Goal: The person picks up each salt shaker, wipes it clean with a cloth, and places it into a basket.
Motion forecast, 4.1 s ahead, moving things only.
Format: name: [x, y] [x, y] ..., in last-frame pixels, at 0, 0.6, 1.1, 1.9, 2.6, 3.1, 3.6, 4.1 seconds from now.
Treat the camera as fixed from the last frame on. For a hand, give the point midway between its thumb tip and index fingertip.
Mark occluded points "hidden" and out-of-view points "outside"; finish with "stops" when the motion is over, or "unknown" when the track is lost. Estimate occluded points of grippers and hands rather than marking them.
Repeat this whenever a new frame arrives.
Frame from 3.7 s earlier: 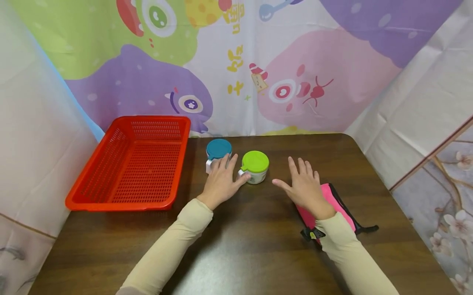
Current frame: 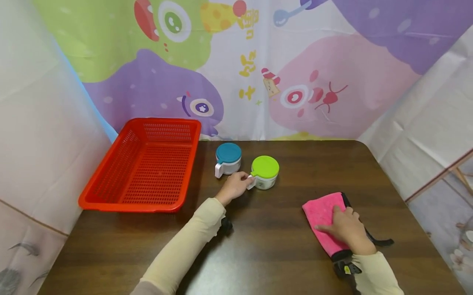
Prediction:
pink cloth with black trim: [329, 222] [334, 220] [335, 219] [334, 221] [332, 217] [332, 215] [333, 213] [329, 211]
right hand: [320, 216] [323, 213] [324, 212] [325, 212] [326, 207] [326, 205] stops

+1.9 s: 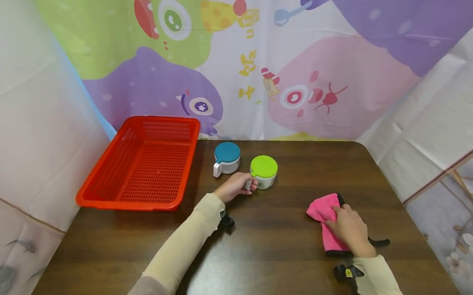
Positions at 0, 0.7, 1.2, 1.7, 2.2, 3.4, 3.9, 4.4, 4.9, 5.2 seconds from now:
pink cloth with black trim: [330, 221] [329, 218] [328, 216] [329, 215] [327, 214] stops
left hand: [252, 179] [251, 179] [250, 177] [250, 176] [246, 174] [245, 171] [244, 171] [245, 174] [245, 173] [242, 170]
right hand: [323, 212] [324, 208] [324, 205] [324, 205] [323, 204] [320, 203] stops

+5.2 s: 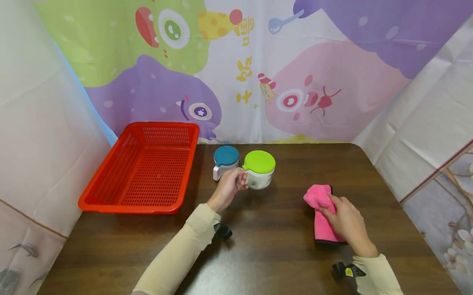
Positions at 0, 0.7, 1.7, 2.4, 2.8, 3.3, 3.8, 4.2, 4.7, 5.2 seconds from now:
pink cloth with black trim: [322, 211] [318, 205] [311, 201] [308, 197] [304, 194] [299, 191] [295, 187] [289, 184] [284, 181] [282, 181]
right hand: [318, 201] [314, 194] [307, 189] [304, 187] [300, 183] [296, 181] [291, 178] [286, 176] [281, 175] [278, 174]

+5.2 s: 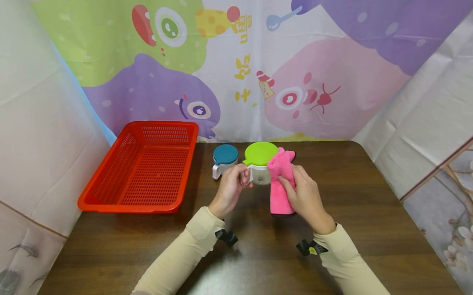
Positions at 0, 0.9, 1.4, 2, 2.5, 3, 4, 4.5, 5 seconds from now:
pink cloth with black trim: [281, 179] [280, 179] [274, 184] [272, 184] [278, 176] [274, 172] [268, 180] [269, 179] [272, 172]
right hand: [277, 173] [278, 173] [271, 180] [270, 184] [276, 176] [272, 171] [264, 181] [265, 179] [270, 170]

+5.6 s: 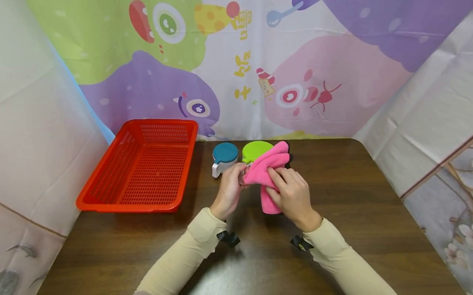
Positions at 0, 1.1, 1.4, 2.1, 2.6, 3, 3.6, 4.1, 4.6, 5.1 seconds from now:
salt shaker with green lid: [256, 156] [256, 160] [255, 161] [257, 166] [257, 170] stops
pink cloth with black trim: [268, 172] [272, 181] [275, 181] [280, 183] [284, 182] [285, 182] [286, 183] [284, 184] [283, 189] [282, 196]
left hand: [243, 168] [238, 168] [237, 169] [234, 170] [233, 172] [233, 173] [234, 175] [232, 173] stops
right hand: [264, 174] [271, 178] [274, 177] [276, 175] [278, 173] [278, 172] [279, 172] [278, 174] [278, 178] [276, 184]

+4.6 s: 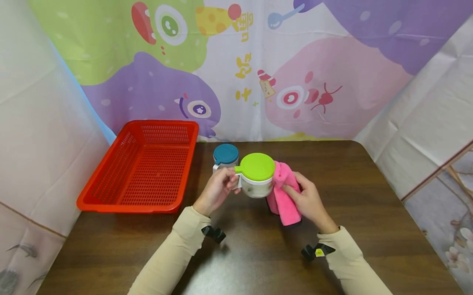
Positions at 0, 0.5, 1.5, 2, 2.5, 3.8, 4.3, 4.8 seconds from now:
salt shaker with green lid: [257, 175] [256, 174] [257, 178] [259, 179] [259, 181] [260, 196] [262, 209] [262, 208]
left hand: [231, 174] [230, 174] [231, 176] [231, 177] [230, 178] [230, 185] [233, 191] [233, 191]

